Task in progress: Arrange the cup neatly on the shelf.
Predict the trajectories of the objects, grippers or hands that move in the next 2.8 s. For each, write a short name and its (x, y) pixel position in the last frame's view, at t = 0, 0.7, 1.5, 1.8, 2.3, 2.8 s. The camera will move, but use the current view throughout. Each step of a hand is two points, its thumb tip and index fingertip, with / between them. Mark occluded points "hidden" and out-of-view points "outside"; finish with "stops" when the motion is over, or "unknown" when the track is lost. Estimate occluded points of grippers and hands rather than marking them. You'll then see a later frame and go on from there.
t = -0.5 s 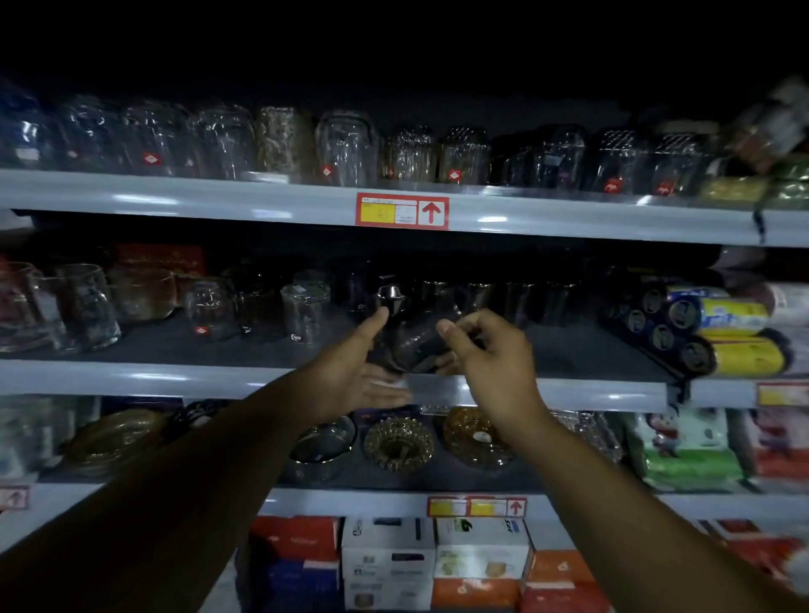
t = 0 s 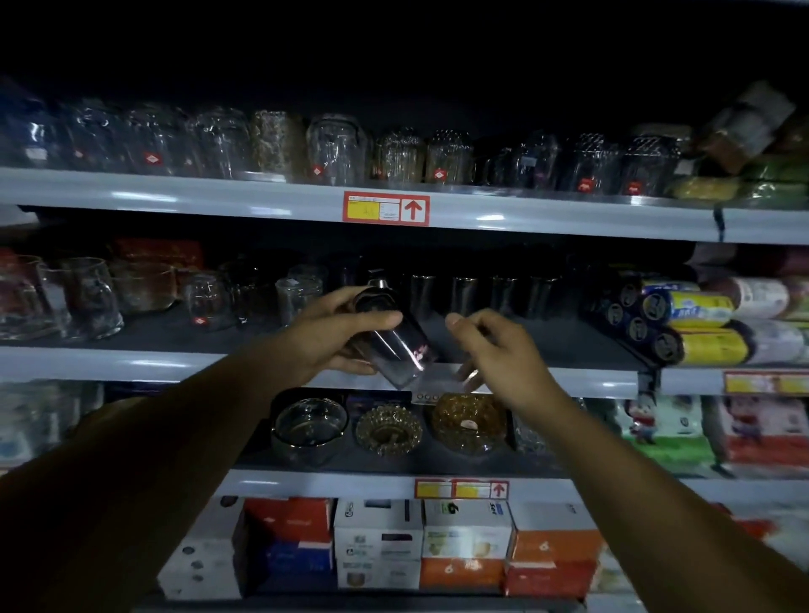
dark smoked glass cup: (392, 339) (427, 315) (426, 307) stops
left hand: (400, 325)/(389, 298) (377, 311)/(360, 294) (375, 329)/(367, 304) (383, 320)/(361, 291) (382, 317)/(362, 293) (383, 317)/(365, 297)
right hand: (448, 320)/(455, 340) (417, 331)/(443, 302) (411, 317)/(441, 292) (406, 314)/(448, 280) stops

